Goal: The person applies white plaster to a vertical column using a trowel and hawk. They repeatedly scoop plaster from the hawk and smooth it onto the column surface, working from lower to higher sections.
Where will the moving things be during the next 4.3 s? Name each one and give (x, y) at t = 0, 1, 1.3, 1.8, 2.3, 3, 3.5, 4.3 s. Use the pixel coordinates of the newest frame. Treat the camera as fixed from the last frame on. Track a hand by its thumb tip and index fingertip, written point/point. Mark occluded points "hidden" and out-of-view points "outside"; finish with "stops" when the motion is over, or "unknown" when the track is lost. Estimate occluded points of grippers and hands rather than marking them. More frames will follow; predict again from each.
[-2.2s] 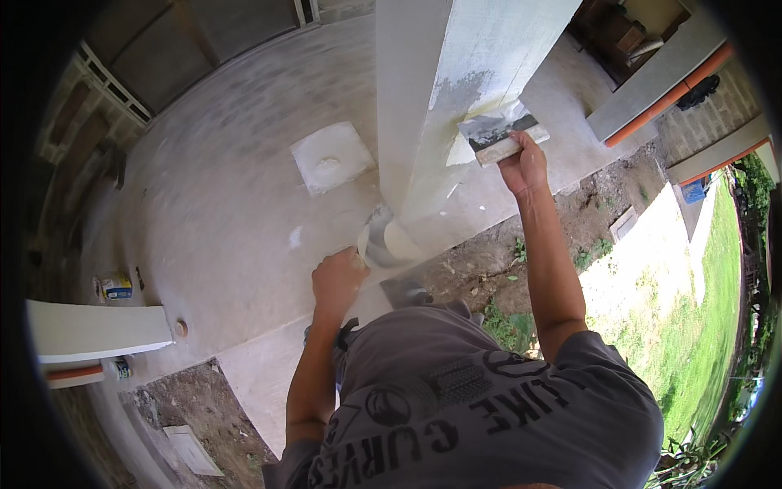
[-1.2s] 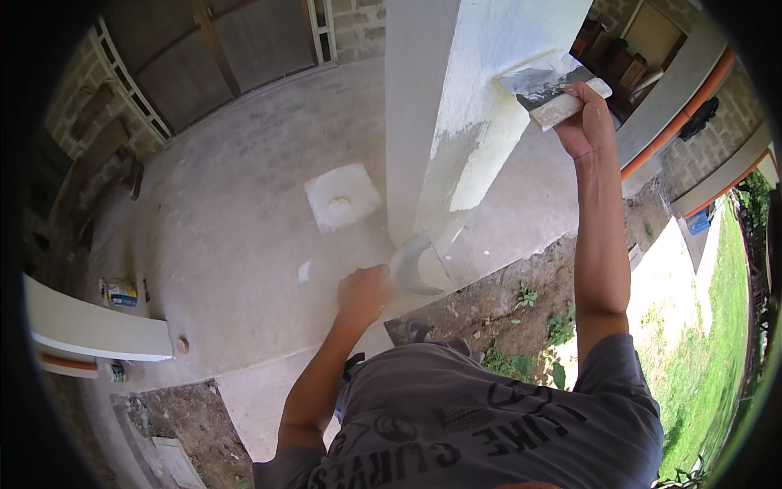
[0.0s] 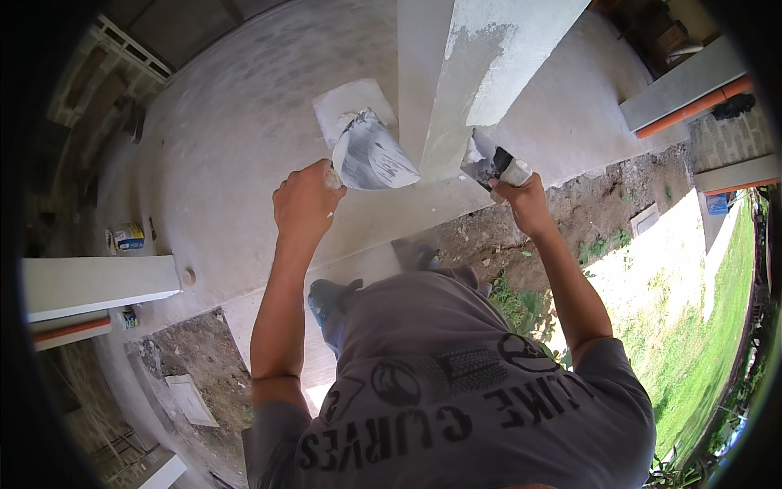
rounded metal trowel: (370, 155) (389, 204) (422, 174) (399, 177) (404, 193) (414, 150) (403, 163) (368, 221)
rectangular plastering scraper: (492, 161) outside (491, 140) (485, 151) (511, 98) (456, 172) (459, 141) (466, 140)
left hand: (342, 190)/(331, 179) (367, 233)/(354, 221) (389, 204)/(378, 186) (373, 206)/(360, 201) (379, 218)/(367, 210) (386, 183)/(376, 166) (362, 185)/(354, 166) (347, 250)/(336, 241)
right hand: (498, 190)/(487, 176) outside (484, 165)/(483, 127) (483, 150)/(482, 145) (518, 88)/(511, 85) (467, 197)/(448, 165) (497, 162)/(460, 129) (468, 136)/(466, 134)

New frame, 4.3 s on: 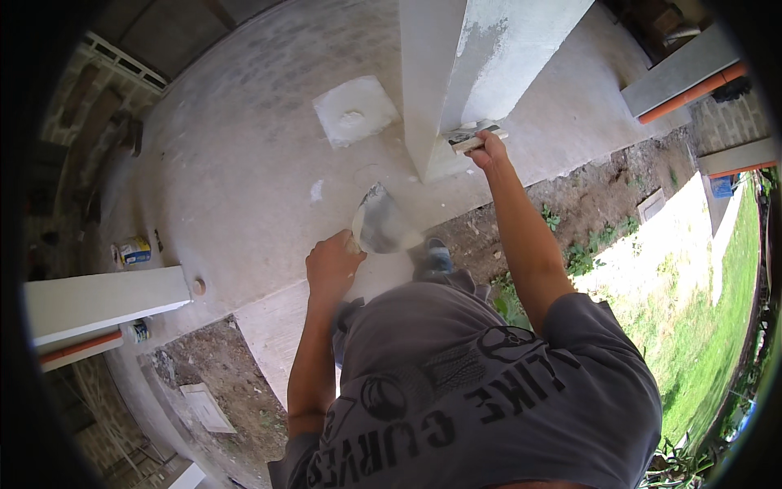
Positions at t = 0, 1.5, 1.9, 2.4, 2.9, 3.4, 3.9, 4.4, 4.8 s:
rounded metal trowel: (382, 224) (393, 239) (428, 192) (414, 169) (396, 220) (428, 176) (438, 160) (438, 126) (454, 132)
rectangular plastering scraper: (474, 136) (529, 66) (583, 36) (508, 151) (522, 97) (536, 94) (482, 151) (479, 145) hidden
left hand: (363, 254)/(350, 247) (372, 263)/(362, 258) (397, 218)/(386, 204) (389, 200)/(374, 189) (376, 247)/(362, 243) (398, 206)/(386, 188) (404, 183)/(393, 169) (422, 161)/(405, 150) (432, 161)/(414, 150)
right hand: (476, 131)/(473, 129) (542, 56)/(537, 54) (585, 62)/(582, 41) (503, 155)/(502, 145) (529, 87)/(523, 85) (523, 126)/(525, 87) (495, 176)/(472, 151) (503, 179)/(471, 145) unknown

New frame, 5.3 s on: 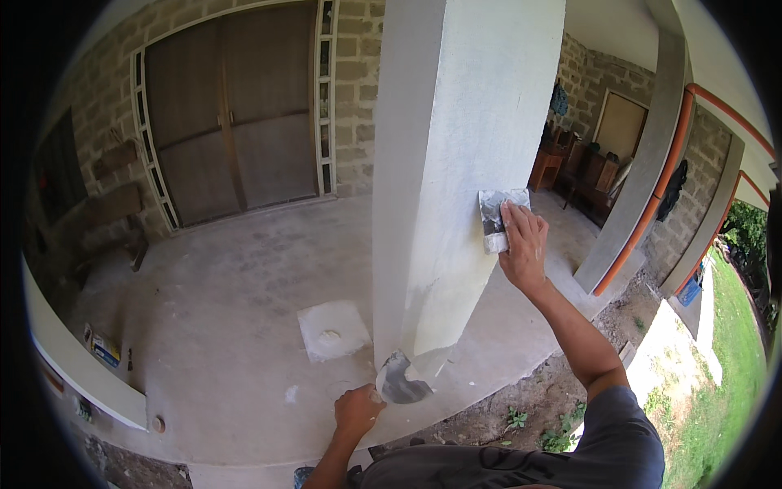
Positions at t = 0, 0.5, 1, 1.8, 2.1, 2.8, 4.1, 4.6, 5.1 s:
rounded metal trowel: (401, 381) (341, 379) (239, 424) (255, 433) (265, 419) (303, 421) (295, 355) (261, 346) (242, 425)
rectangular plastering scraper: (501, 218) (417, 381) (401, 395) (383, 411) (353, 375) (339, 354) (310, 338) (294, 348) outside
left hand: (385, 405)/(373, 397) (329, 402)/(315, 397) (232, 441)/(226, 439) (247, 445)/(242, 445) (261, 430)/(254, 430) (301, 426)/(295, 428) (279, 366)/(276, 366) (242, 358)/(240, 358) (231, 440)/(225, 435)
right hand: (509, 237)/(504, 203) (437, 392)/(415, 371) outside (384, 420)/(387, 413) (360, 380)/(356, 373) (342, 361)/(338, 354) (308, 345)/(305, 335) (297, 362)/(288, 349) outside

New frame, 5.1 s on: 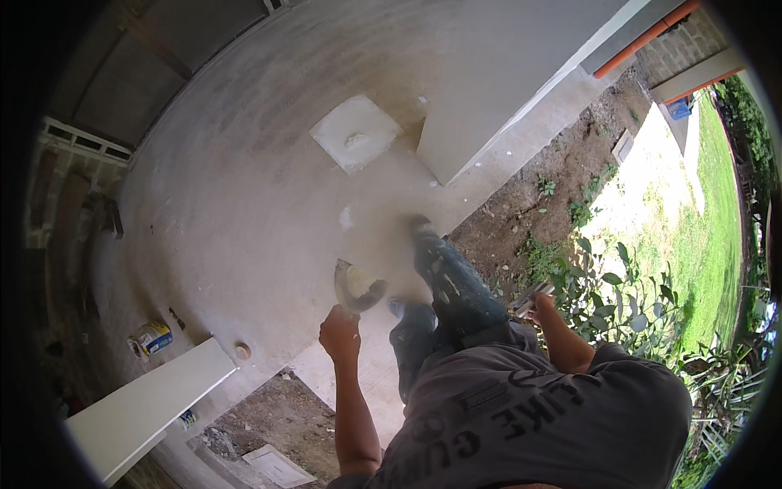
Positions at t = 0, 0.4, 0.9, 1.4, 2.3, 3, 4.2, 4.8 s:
rounded metal trowel: (357, 287) (399, 284) (472, 185) (485, 175) (471, 242) (498, 185) (493, 195) (511, 192)
rectangular plastering scraper: (529, 297) (533, 262) (558, 167) (540, 202) (497, 124) (555, 201) (614, 50) (563, 174)
left hand: (357, 313)/(347, 313) (395, 310)/(381, 309) (459, 218)/(443, 208) (472, 204)/(459, 202) (472, 272)/(458, 275) (490, 218)/(476, 211) (484, 229)/(468, 218) (492, 226)/(479, 222)
right hand: (528, 293)/(530, 293) (533, 261)/(532, 261) (554, 185)/(552, 170) (558, 204)/(538, 194) (499, 121)/(489, 116) (558, 205)/(555, 190) (619, 57)/(605, 46) (565, 185)/(562, 165)

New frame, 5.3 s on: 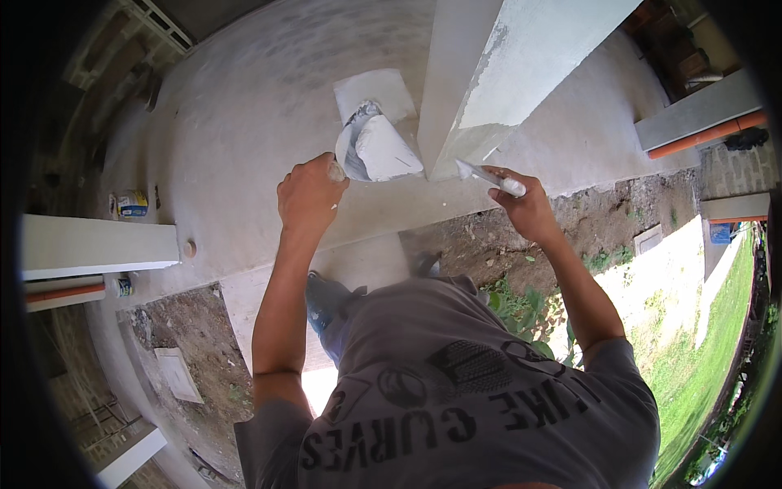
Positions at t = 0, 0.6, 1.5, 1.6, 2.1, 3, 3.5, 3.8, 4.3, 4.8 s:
rounded metal trowel: (375, 145) (374, 222) (418, 151) (419, 141) (390, 180) (421, 157) (413, 135) (409, 135) (395, 181) (372, 187)
rectangular plastering scraper: (490, 177) (468, 140) (503, 139) (456, 187) (487, 149) (517, 124) (516, 157) (471, 164) (525, 48) (530, 34)
left hand: (344, 184)/(335, 175) (353, 250)/(342, 248) (383, 182)/(372, 164) (387, 175)/(375, 162) (366, 214)/(351, 209) (388, 188)/(376, 171) (370, 164)/(359, 150) (359, 158)/(351, 145) (364, 205)/(354, 195) (348, 213)/(337, 207)
right hand: (497, 197)/(484, 180) (465, 135)/(461, 130) (489, 156)/(490, 118) (464, 201)/(447, 168) (483, 149)/(481, 146) (506, 141)/(505, 97) (514, 181)/(507, 141) (500, 197)/(464, 160) (528, 78)/(527, 41) (533, 67)/(533, 29)

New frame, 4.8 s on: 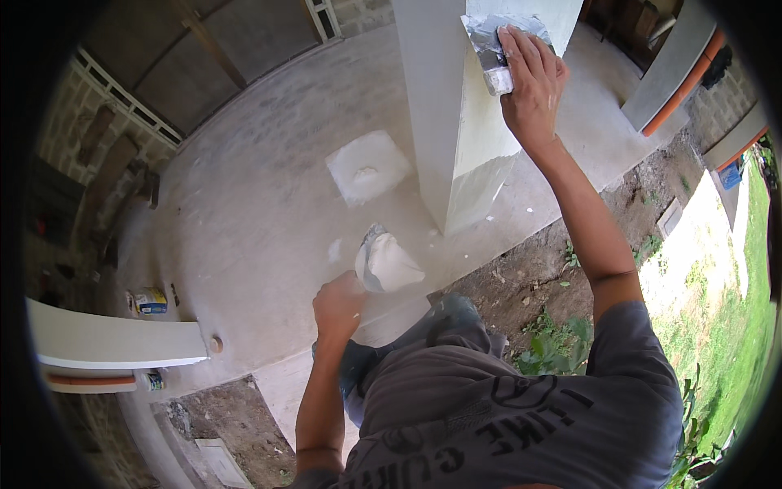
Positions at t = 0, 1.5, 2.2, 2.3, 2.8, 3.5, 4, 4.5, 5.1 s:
rounded metal trowel: (386, 260) (427, 229) (403, 264) (409, 262) (350, 267) (321, 286) (344, 243) (392, 233) (400, 275)
rectangular plastering scraper: (502, 48) (508, 24) (462, 210) (455, 223) (443, 220) (436, 106) (379, 245) (524, 51) (463, 194)
left hand: (367, 293)/(354, 289) (396, 255)/(386, 249) (384, 288)/(375, 283) (387, 285)/(379, 281) (342, 299)/(329, 297) (306, 313)/(298, 308) (324, 279)/(310, 274) (366, 269)/(353, 260) (381, 305)/(367, 301)
right hand: (517, 83)/(504, 39) (528, 59)/(515, 12) (470, 222)/(461, 199) (466, 241)/(455, 216) (439, 229)/(437, 219) (435, 96)/(436, 104) (374, 256)/(353, 220) (537, 93)/(529, 40) (475, 218)/(464, 184)

